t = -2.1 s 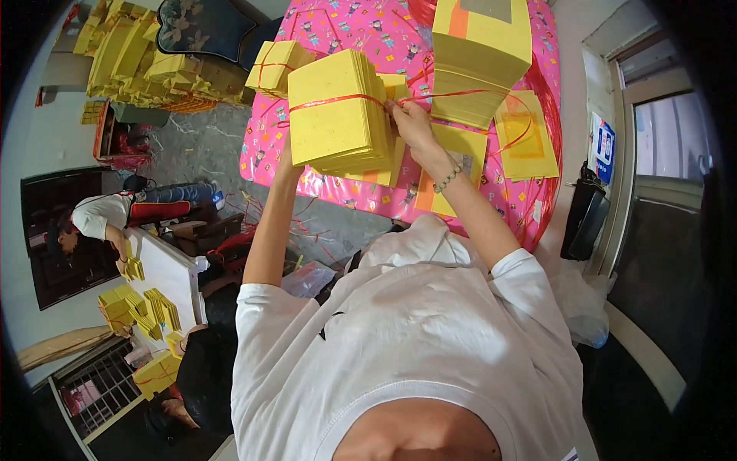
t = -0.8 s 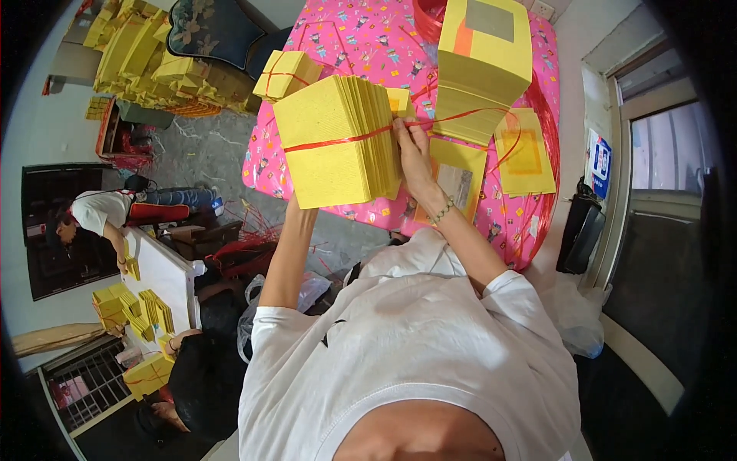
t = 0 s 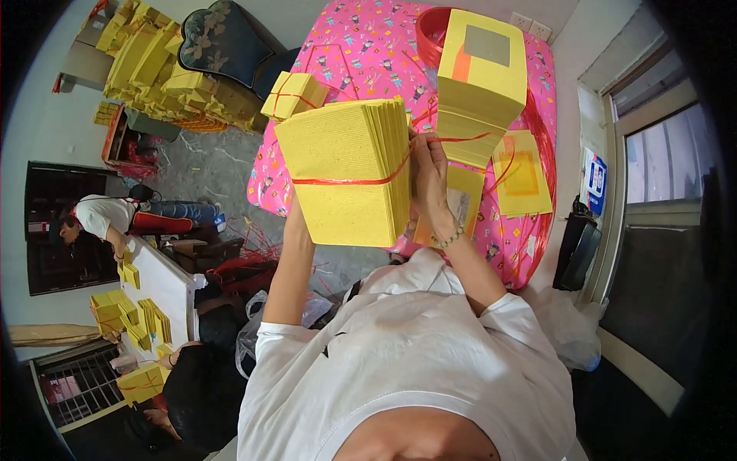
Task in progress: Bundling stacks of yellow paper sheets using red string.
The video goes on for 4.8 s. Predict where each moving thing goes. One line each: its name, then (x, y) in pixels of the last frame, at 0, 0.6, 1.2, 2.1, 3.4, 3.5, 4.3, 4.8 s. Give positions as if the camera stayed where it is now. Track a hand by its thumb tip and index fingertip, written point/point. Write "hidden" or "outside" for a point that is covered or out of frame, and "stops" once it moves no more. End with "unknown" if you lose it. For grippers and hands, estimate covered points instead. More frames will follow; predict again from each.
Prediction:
stack of folded yellow paper: (348, 171) (344, 163) (350, 140) (351, 142) (368, 134) stops
red string: (351, 182) (352, 217) (409, 55) (394, 78) (342, 75) (343, 73) (364, 92) (368, 113)
left hand: (312, 141)/(328, 133) (302, 126)/(321, 113) (287, 106)/(304, 91) (295, 135)/(315, 122) (373, 108)/(364, 100) (376, 109)/(365, 102) (374, 95)/(375, 96) (352, 116)/(356, 114)
right hand: (420, 137)/(411, 138) (412, 110)/(402, 112) (380, 82)/(372, 86) (384, 114)/(387, 117) (359, 92)/(358, 89) (360, 91)/(359, 87) (402, 80)/(401, 92) (414, 95)/(415, 107)

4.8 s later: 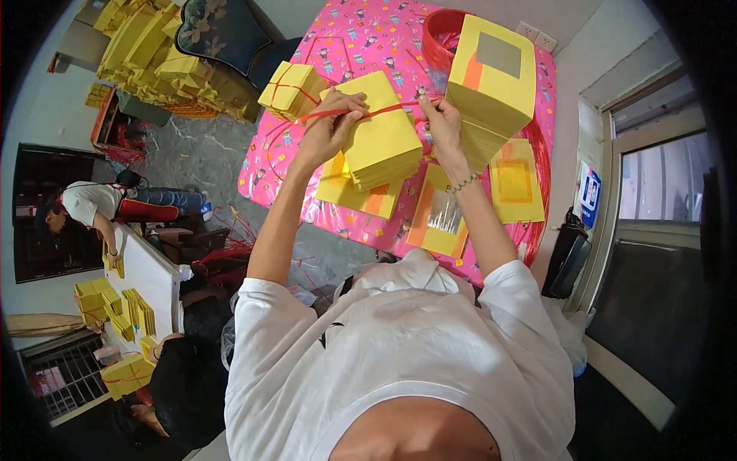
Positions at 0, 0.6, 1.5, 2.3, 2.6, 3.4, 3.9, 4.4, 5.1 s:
stack of folded yellow paper: (375, 131) (375, 135) (366, 130) (356, 126) (359, 147) (358, 126) (358, 122) (363, 146) (363, 146)
red string: (374, 112) (372, 116) (362, 115) (326, 127) (358, 137) (354, 118) (361, 109) (364, 132) (389, 121)
left hand: (359, 113)/(363, 112) (358, 111)/(358, 111) (345, 64)/(341, 68) (293, 81)/(307, 75) (299, 122)/(314, 121) (313, 103)/(322, 105) (296, 112)/(307, 103) (283, 105)/(298, 97) (414, 139)/(411, 131)
right hand: (422, 97)/(421, 109) (436, 147)/(431, 152) (390, 184)/(385, 185) (416, 165)/(411, 158) (421, 160)/(420, 151) (419, 121)/(411, 114) (427, 119)/(415, 107) (429, 136)/(423, 128) (411, 118)/(408, 110)

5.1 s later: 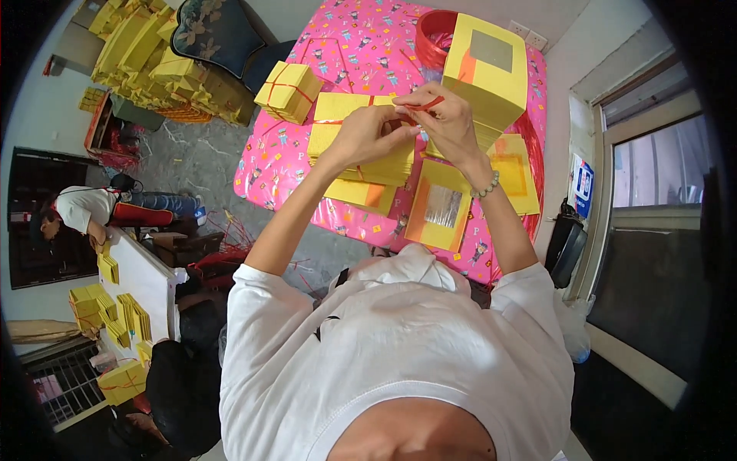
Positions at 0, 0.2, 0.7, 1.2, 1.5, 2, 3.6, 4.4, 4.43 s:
red string: (386, 113) (393, 108) (407, 138) (401, 119) (401, 119) (397, 125) (408, 125) (409, 144) (408, 149)
left hand: (410, 130)/(407, 123) (411, 121)/(404, 125) (405, 132)/(412, 123) (396, 123)/(404, 113) (398, 125)/(401, 117) (392, 122)/(390, 119) (410, 123)/(402, 122) (407, 135)/(412, 136) (405, 137)/(412, 137)
right hand: (407, 110)/(404, 102) (413, 110)/(413, 107) (424, 125)/(421, 121) (412, 117)/(408, 126) (423, 120)/(432, 120) (426, 139)/(435, 143) (417, 115)/(424, 114) (429, 147)/(432, 145) (434, 140)/(436, 137)

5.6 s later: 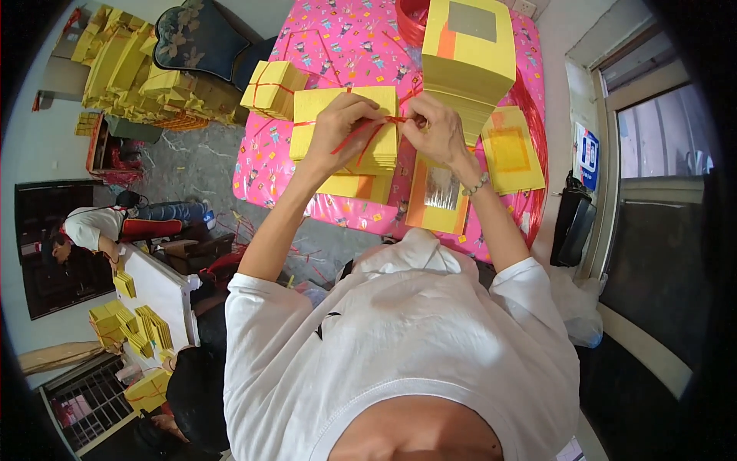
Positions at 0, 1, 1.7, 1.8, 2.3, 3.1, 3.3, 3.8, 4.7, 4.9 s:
stack of folded yellow paper: (346, 131) (336, 125) (340, 133) (341, 133) (341, 132) (340, 133) (334, 131) (362, 137) (334, 130) (328, 130)
red string: (386, 120) (343, 136) (346, 135) (348, 135) (350, 131) (347, 132) (336, 130) (379, 152) (352, 108) (346, 118)
left hand: (379, 124)/(380, 116) (313, 144)/(292, 118) (327, 153)/(299, 145) (328, 153)/(301, 145) (325, 150)/(300, 141) (308, 118)/(307, 115) (298, 120)/(306, 112) (316, 122)/(342, 122) (349, 136)/(332, 111) (374, 158)/(361, 126)
right hand: (409, 121)/(416, 118) (381, 144)/(391, 104) (382, 145)/(395, 123) (385, 146)/(393, 125) (388, 142)/(396, 119) (385, 119)/(387, 100) (387, 125)/(389, 93) (388, 109)/(383, 89) (351, 97)/(353, 89) (336, 98)/(341, 84)

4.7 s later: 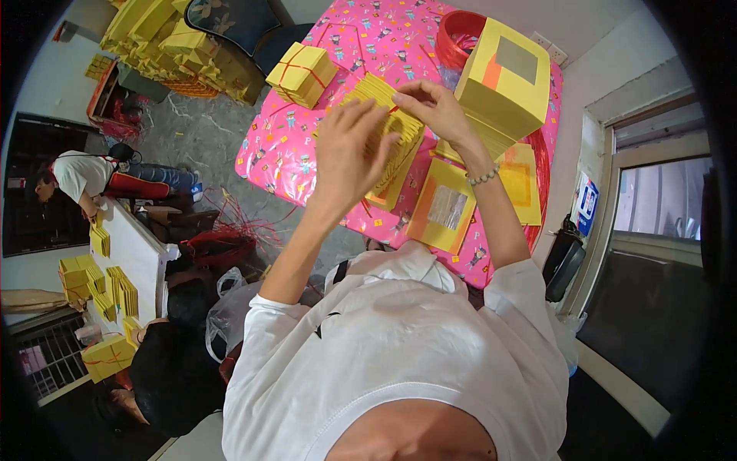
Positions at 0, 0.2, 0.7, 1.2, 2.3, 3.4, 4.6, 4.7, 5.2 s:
red string: (393, 111) (387, 119) (382, 117) (383, 116) (381, 118) (385, 115) (395, 109) (396, 107) (363, 128)
left hand: (391, 136)/(380, 108) (408, 163)/(404, 129) (407, 159)/(403, 131) (407, 145)/(398, 132) (406, 142)/(398, 127) (405, 141)/(402, 125) (404, 144)/(401, 126) (401, 145)/(396, 125) (301, 113)/(329, 99)
right hand: (397, 100)/(397, 93) (380, 97)/(385, 85) (371, 97)/(375, 86) (368, 95)/(373, 85) (365, 95)/(372, 83) (371, 91)/(373, 83) (394, 82)/(385, 78) (405, 81)/(393, 79) (427, 131)/(425, 109)

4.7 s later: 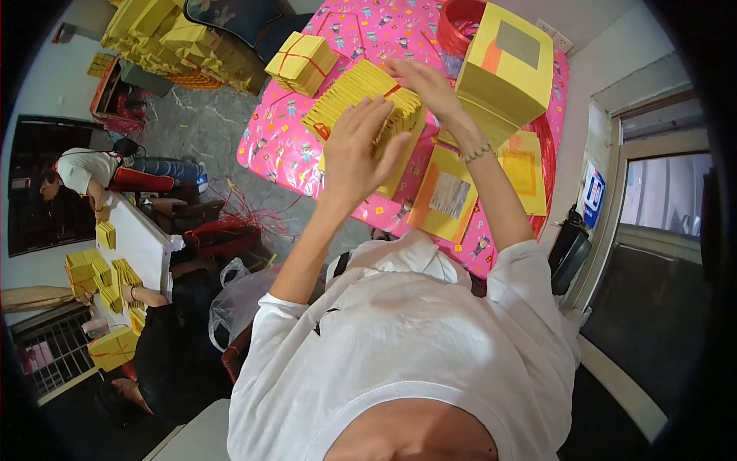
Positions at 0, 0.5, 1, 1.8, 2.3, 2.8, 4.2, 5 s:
stack of folded yellow paper: (362, 108) (363, 117) (362, 115) (373, 134) (368, 140) (366, 140) (279, 128) (273, 108)
red string: (389, 92) (357, 115) (351, 110) (373, 131) (364, 134) (363, 134) (253, 134) (261, 104)
left hand: (394, 130)/(389, 110) (293, 102)/(322, 87) (328, 104)/(331, 81) (305, 118)/(313, 115) (336, 107)/(338, 96) (335, 107)/(337, 96) (241, 166)/(261, 142) (257, 124)/(268, 126)
right hand: (399, 66)/(387, 65) (423, 117)/(422, 95) (413, 111)/(416, 90) (420, 113)/(425, 94) (411, 138)/(433, 112) (417, 140)/(430, 118) (329, 115)/(341, 97) (427, 172)/(428, 161)

